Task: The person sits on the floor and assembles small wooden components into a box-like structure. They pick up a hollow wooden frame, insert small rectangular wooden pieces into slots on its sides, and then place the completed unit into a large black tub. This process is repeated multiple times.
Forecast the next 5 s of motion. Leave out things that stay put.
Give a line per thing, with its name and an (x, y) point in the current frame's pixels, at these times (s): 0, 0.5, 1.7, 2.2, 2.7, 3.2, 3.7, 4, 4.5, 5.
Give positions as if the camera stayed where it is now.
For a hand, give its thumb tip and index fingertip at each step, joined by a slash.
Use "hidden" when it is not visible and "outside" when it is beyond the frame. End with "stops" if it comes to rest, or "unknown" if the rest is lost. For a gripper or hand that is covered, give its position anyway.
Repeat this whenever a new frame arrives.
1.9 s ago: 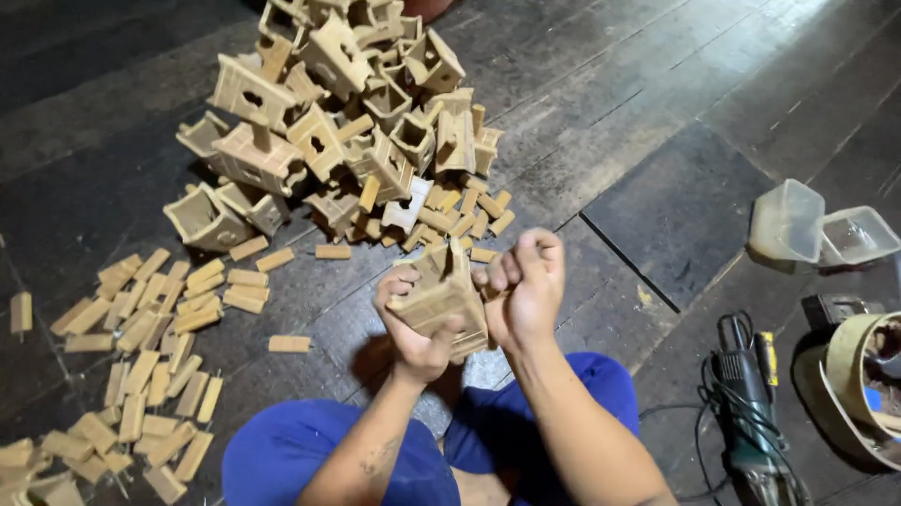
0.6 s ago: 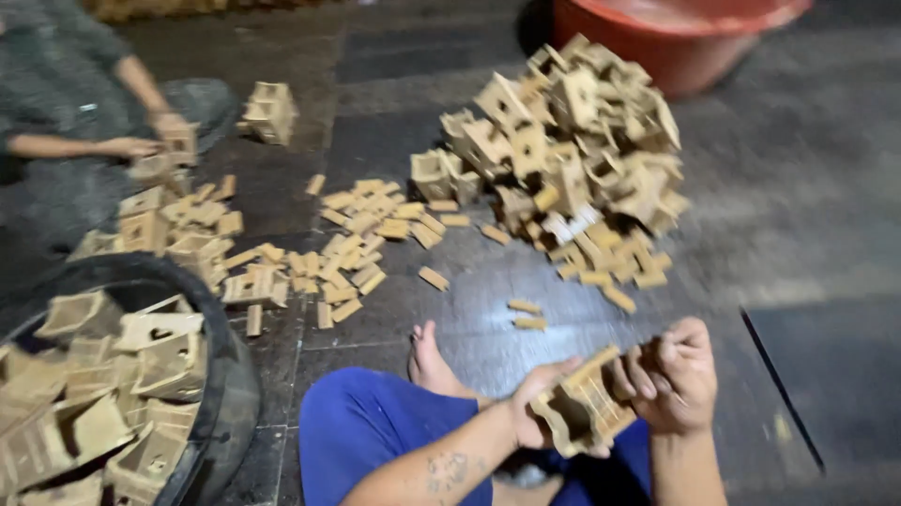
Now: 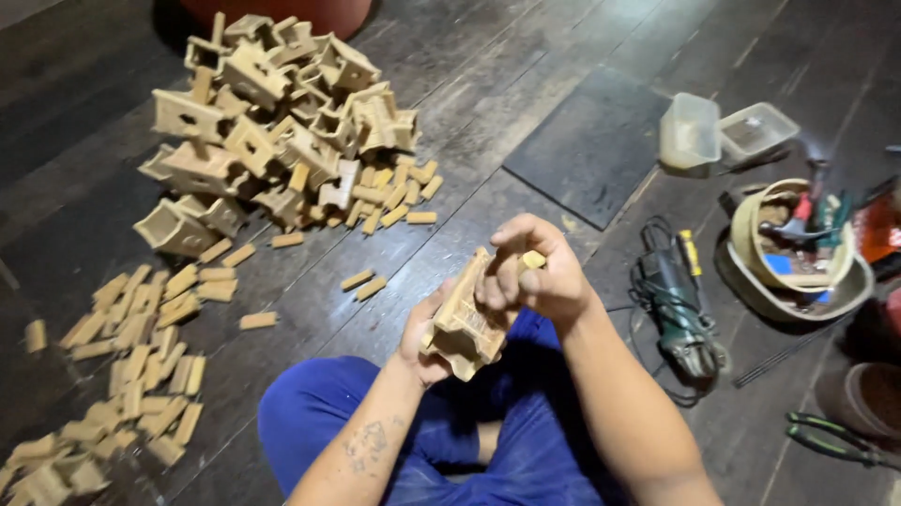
hollow wooden box frame: (466, 323) (479, 281) (447, 246) (450, 278) (423, 242) (434, 266) (421, 257) (414, 270) (406, 253) (407, 249)
small wooden handle peg: (524, 266) (539, 229) (492, 233) (478, 209) (463, 231) (451, 222) (444, 222) (439, 210) (442, 223) (445, 234)
left hand: (450, 280)/(491, 290) (460, 246)/(486, 246) (459, 253)/(417, 225) (432, 238)/(422, 237) (448, 273)/(390, 238) (384, 242)/(407, 244) (416, 236)/(411, 229) (406, 223)/(422, 230) (404, 252)/(378, 236) (431, 267)/(382, 258)
right hand: (517, 293)/(499, 239) (537, 240)/(519, 200) (501, 197)/(507, 194) (471, 216)/(463, 186) (480, 188)/(489, 179) (469, 191)/(466, 173) (443, 207)/(445, 190) (431, 234)/(416, 188) (438, 177)/(451, 172) (464, 176)/(472, 184)

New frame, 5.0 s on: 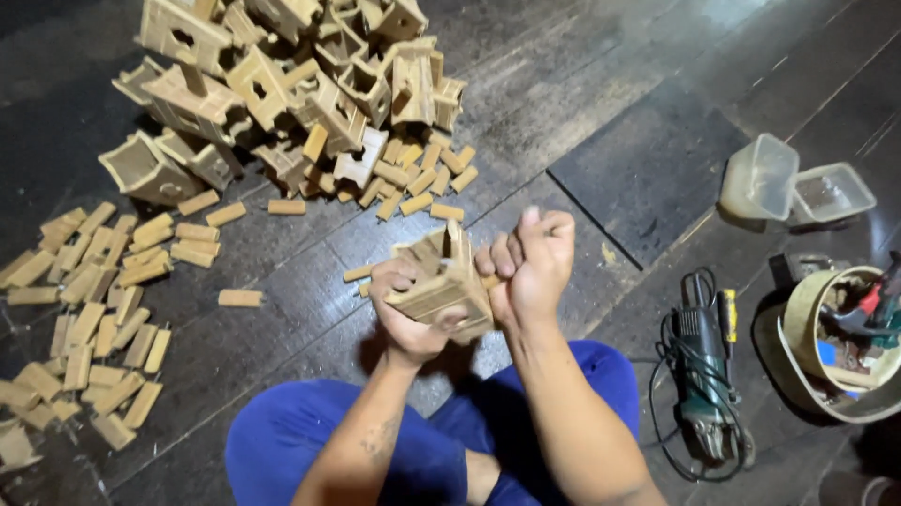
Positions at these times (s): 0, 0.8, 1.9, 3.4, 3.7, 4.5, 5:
hollow wooden box frame: (442, 285) (458, 289) (467, 302) (371, 320) (320, 355) (365, 332) (347, 304)
small wooden handle peg: (493, 278) hidden (505, 241) (453, 286) (459, 301) (498, 280) (471, 255)
left hand: (469, 318)/(407, 288) (444, 273)/(432, 254) (436, 259)/(468, 242) (414, 286)/(396, 262) (412, 348)/(365, 304) (452, 353)/(393, 337) (411, 275)/(365, 258)
right hand: (532, 212)/(540, 226) (510, 228)/(532, 224) (479, 231)/(502, 215) (519, 213)/(527, 242) (544, 217)/(537, 260) (562, 205)/(554, 255) (458, 251)/(467, 241)

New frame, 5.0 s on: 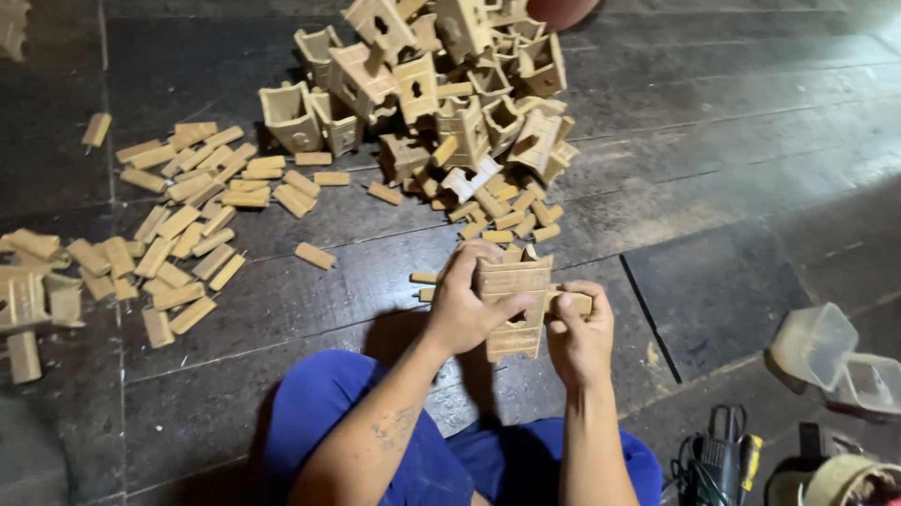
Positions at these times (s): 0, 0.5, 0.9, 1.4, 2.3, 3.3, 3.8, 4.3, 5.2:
hollow wooden box frame: (514, 301) (522, 79) (503, 75) (502, 83) (500, 99) stops
small wooden handle peg: (570, 302) (549, 111) (513, 60) hidden hidden hidden hidden hidden hidden
hollow wooden box frame: hidden hidden hidden outside outside (587, 341) (559, 347) (523, 337) (528, 334)
small wooden handle peg: (315, 256) (315, 256) (325, 262) (391, 272) (517, 358) (643, 424) (623, 404) (594, 391) (584, 382)
left hand: (532, 298)/(493, 267) (323, 269)/(294, 238) (309, 273)/(334, 257) (397, 266)/(389, 264) outside (592, 332)/(582, 248) (513, 318)/(534, 254) (527, 391)/(531, 286) (529, 396)/(519, 274)
right hand: (559, 293)/(567, 288) (559, 105)/(562, 112) (520, 88)/(531, 76) (392, 292)/(392, 242) (507, 359)/(517, 330) (620, 422)/(639, 386) (599, 397)/(616, 382) (588, 393)/(596, 378) (574, 391)/(579, 376)

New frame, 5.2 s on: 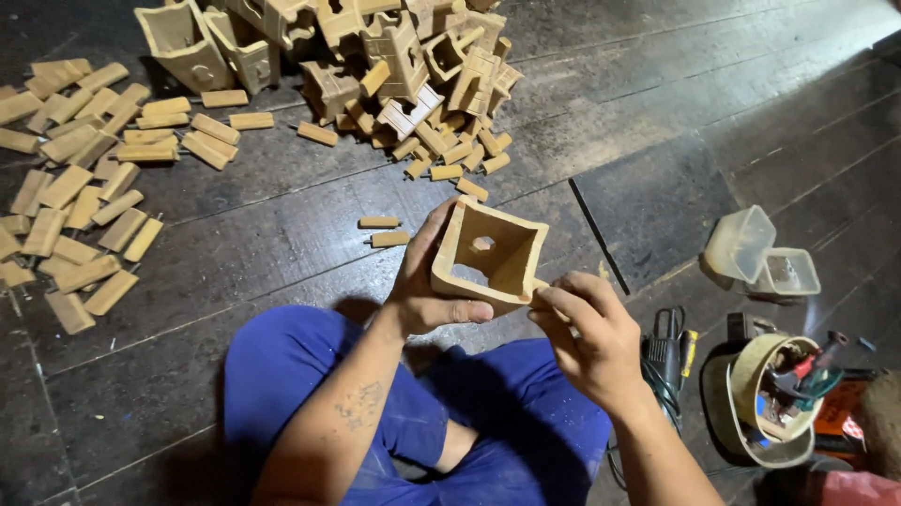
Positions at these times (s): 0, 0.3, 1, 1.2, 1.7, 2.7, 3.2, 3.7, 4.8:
hollow wooden box frame: (487, 256) (493, 263) (492, 271) (495, 270) (504, 271) (462, 256) (475, 257) stops
small wooden handle peg: (545, 295) (542, 309) (543, 305) (546, 310) (556, 296) (517, 293) (523, 293) (513, 286) (529, 274)
left hand: (493, 315)/(473, 196) (488, 324)/(471, 201) (483, 330)/(485, 209) (484, 324)/(487, 215) (504, 328)/(488, 216) (478, 305)/(455, 190) (482, 318)/(456, 202) (481, 294)/(460, 195) (477, 254)/(452, 200)
right hand: (535, 306)/(539, 291) (556, 289)/(536, 285) (537, 291)/(533, 318) (534, 298)/(524, 285) (549, 280)/(535, 273) (533, 271)/(515, 265) (516, 268)/(504, 273) (513, 277)/(510, 262) (519, 284)/(524, 268)

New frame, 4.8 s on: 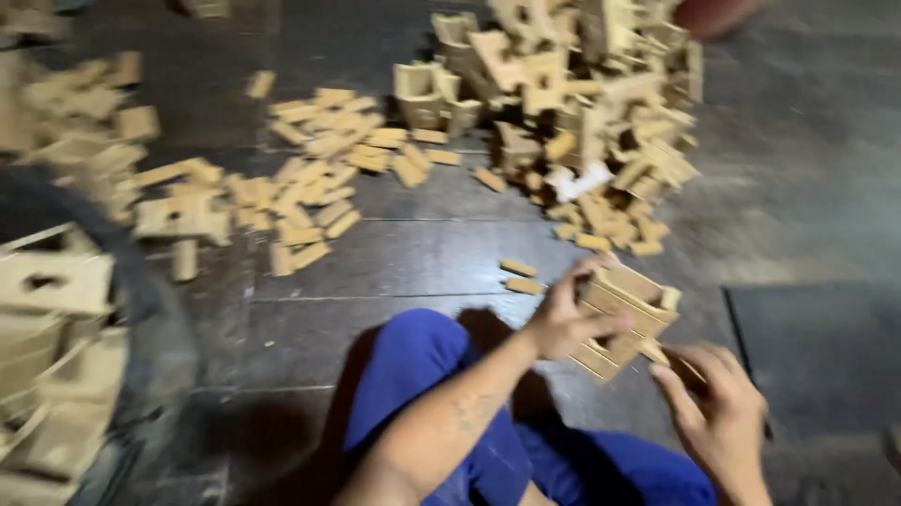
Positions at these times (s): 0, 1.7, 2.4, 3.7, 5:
hollow wooden box frame: (619, 320) (590, 308) (604, 326) (605, 308) (598, 308)
small wooden handle peg: (670, 361) (657, 330) (688, 316) (676, 295) (660, 317)
left hand: (625, 323)/(613, 267) (609, 334)/(610, 282) (602, 292)/(622, 294) (599, 265)/(602, 267) (590, 308)/(558, 263)
right hand: (656, 367)/(665, 353) (754, 309)/(713, 328) (723, 344)/(691, 286) (663, 307)/(654, 264) (715, 283)/(714, 306)

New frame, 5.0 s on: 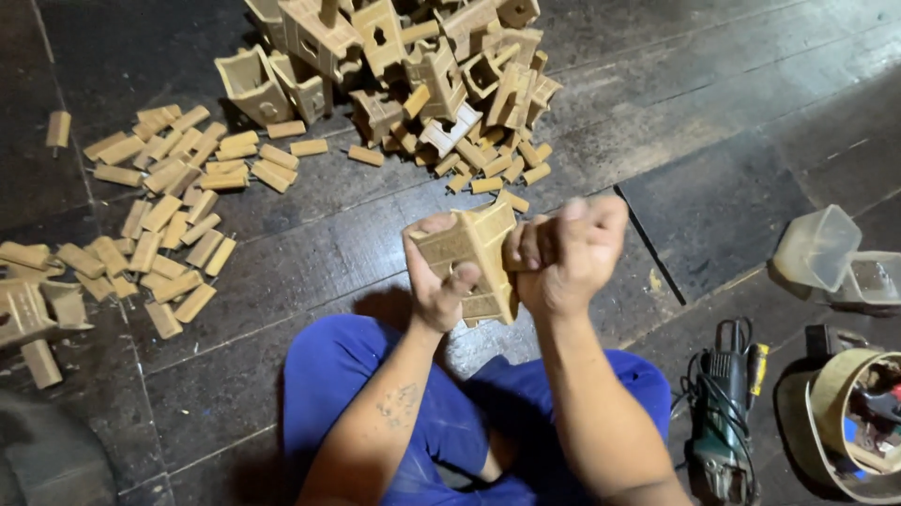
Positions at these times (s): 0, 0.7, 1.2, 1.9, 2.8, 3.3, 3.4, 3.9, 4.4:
hollow wooden box frame: (467, 264) (480, 313) (498, 277) (495, 285) (474, 253) (526, 185) (544, 168) (532, 174) (532, 174)
small wooden handle peg: (518, 256) (515, 272) hidden hidden (527, 250) (540, 217) (542, 200) (504, 195) (504, 195)
small wooden handle peg: (163, 319) (163, 319) (163, 319) (163, 319) (163, 319) (163, 319) (161, 318) (152, 312) (341, 361)
left hand: (476, 261)/(437, 226) (486, 252)/(528, 236) (481, 257)/(469, 235) (506, 294)/(464, 233) (487, 237)/(460, 219) (276, 230)/(232, 214) (230, 270)/(186, 259) (210, 310)/(180, 295) (347, 390)/(334, 358)
right hand: (568, 201)/(575, 223) (501, 279)/(535, 269) (567, 226)/(587, 244) (607, 204)/(598, 233) (562, 217)/(560, 222) (554, 206)/(547, 213) (554, 191)/(549, 197) (497, 226)/(497, 224) (354, 342)/(351, 314)

